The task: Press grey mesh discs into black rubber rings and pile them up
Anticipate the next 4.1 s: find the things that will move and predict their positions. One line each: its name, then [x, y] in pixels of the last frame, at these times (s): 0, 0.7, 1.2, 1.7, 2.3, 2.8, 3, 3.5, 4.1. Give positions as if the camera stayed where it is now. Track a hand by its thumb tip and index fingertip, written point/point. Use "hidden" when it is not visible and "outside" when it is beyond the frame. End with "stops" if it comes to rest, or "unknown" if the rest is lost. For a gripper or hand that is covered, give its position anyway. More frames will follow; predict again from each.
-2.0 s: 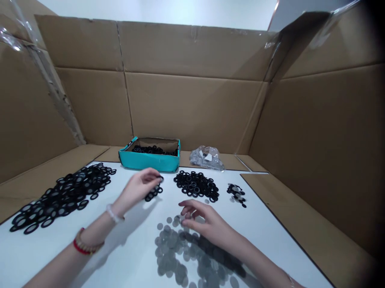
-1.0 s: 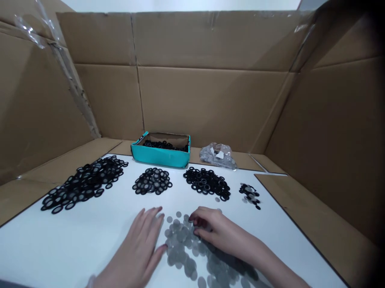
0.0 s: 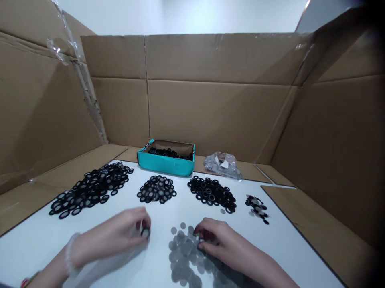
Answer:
black rubber ring: hidden hidden [205, 204] [201, 213] [201, 217] [203, 216] [204, 215] [202, 220] [203, 216]
grey mesh disc: hidden [206, 236] [206, 208] [201, 215] [202, 217] stops
left hand: [147, 224]/[149, 222] [201, 199]/[203, 196] [203, 202]/[205, 206] [204, 214]/[204, 218] [198, 216]/[201, 223] [205, 217]/[204, 218] [206, 217]/[205, 216] [200, 219]/[203, 226] [207, 217]/[204, 219]
right hand: [202, 243]/[196, 239] [209, 238]/[204, 235] [208, 209]/[209, 209] [204, 214]/[211, 221] [206, 220]/[212, 230] [206, 219]/[211, 228] [206, 217]/[212, 228] [208, 219]/[213, 233] [204, 222]/[207, 226]

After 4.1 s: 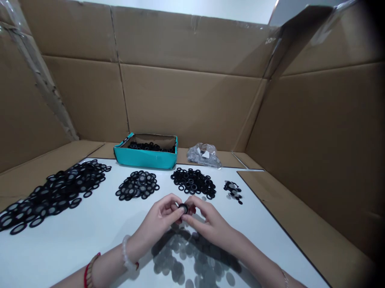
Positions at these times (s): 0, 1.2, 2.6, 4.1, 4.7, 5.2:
black rubber ring: [183, 208] [183, 211] [180, 206] [180, 208] [139, 160] hidden
grey mesh disc: [183, 210] hidden [180, 208] [180, 209] [139, 160] hidden
left hand: [187, 208]/[185, 210] [179, 209]/[184, 212] [183, 208]/[183, 209] [184, 210]/[182, 215] [148, 170]/[152, 166] [183, 187]/[182, 191]
right hand: [185, 213]/[187, 217] [187, 213]/[194, 222] [185, 209]/[190, 217] [184, 209]/[190, 219] [185, 254]/[177, 239] [187, 243]/[184, 243]

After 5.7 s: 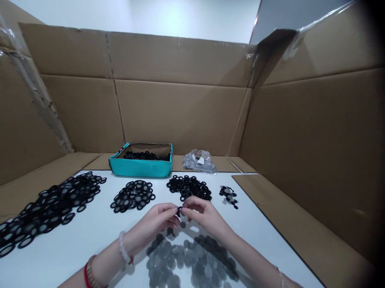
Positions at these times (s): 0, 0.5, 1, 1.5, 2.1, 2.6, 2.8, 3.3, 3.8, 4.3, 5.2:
left hand: [181, 209]/[182, 219] [181, 211]/[180, 212] [180, 216]/[179, 219] [179, 211]/[180, 215] [178, 213]/[180, 212] [179, 210]/[179, 212] [177, 212]/[180, 213] [178, 214]/[178, 218] [179, 214]/[177, 218] [179, 214]/[179, 204] [180, 215]/[177, 209]
right hand: [181, 209]/[183, 212] [182, 211]/[181, 212] [179, 218]/[183, 221] [183, 212]/[186, 220] [181, 215]/[185, 220] [182, 215]/[183, 219] [182, 216]/[187, 225] [182, 215]/[185, 224] [183, 214]/[189, 224] [179, 218]/[183, 226] [181, 215]/[188, 225]

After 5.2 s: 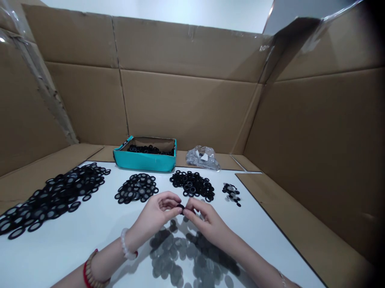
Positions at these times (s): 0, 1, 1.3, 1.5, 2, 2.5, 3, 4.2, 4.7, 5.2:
black rubber ring: [181, 208] [183, 211] [186, 204] [186, 203] [188, 203] [184, 203] [185, 202] [184, 204] [184, 206] [146, 174]
grey mesh disc: [181, 210] [185, 206] [186, 204] [186, 203] [185, 204] [184, 205] hidden [184, 206] [184, 207] [146, 174]
left hand: [184, 209]/[181, 203] [185, 212]/[183, 207] [186, 205]/[187, 200] [184, 202]/[185, 200] [178, 206]/[188, 205] [185, 203]/[184, 196] [181, 203]/[182, 198] [186, 204]/[182, 198] [188, 207]/[183, 201] [150, 172]/[148, 171]
right hand: [185, 209]/[192, 219] [183, 213]/[193, 223] [188, 207]/[194, 215] [190, 206]/[190, 211] [194, 202]/[189, 202] [189, 205]/[190, 199] [190, 205]/[190, 208] [188, 208]/[197, 216] [187, 210]/[194, 218] [183, 262]/[174, 238]

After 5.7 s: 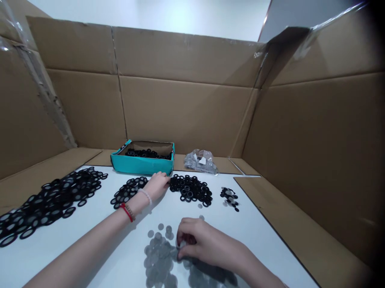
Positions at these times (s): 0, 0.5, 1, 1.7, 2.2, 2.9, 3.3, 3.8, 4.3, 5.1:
black rubber ring: hidden [178, 206] [178, 209] [178, 209] [182, 211] [178, 212] [178, 211] [179, 214] [178, 211] [179, 210]
left hand: [169, 185]/[171, 186] [179, 204]/[181, 209] [181, 213]/[183, 215] [179, 210]/[179, 214] [183, 211]/[183, 215] [177, 212]/[180, 213] [175, 212]/[178, 217] [180, 218]/[181, 221] [179, 210]/[173, 199] [180, 207]/[174, 200]
right hand: [179, 259]/[180, 251] [182, 208]/[184, 209] [180, 211]/[181, 212] [182, 210]/[184, 218] [185, 207]/[192, 219] [181, 213]/[186, 222] [183, 213]/[190, 222] [183, 212]/[189, 221] stops

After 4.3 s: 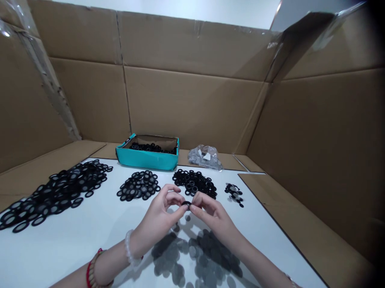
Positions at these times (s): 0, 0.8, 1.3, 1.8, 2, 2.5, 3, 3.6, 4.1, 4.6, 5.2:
left hand: [188, 204]/[181, 193] [188, 201]/[182, 193] [187, 204]/[189, 206] [187, 207]/[194, 206] [188, 206]/[189, 201] [189, 209]/[190, 203] [186, 209]/[188, 203] [187, 210]/[191, 197] [188, 203]/[186, 195] [186, 202]/[188, 198] [189, 206]/[187, 200]
right hand: [192, 205]/[200, 215] [193, 204]/[199, 213] [194, 207]/[194, 211] [193, 210]/[195, 214] [191, 208]/[193, 213] [192, 210]/[199, 220] [192, 212]/[200, 223] [189, 213]/[197, 223] [189, 209]/[191, 214] [190, 207]/[195, 215] [190, 206]/[197, 216]

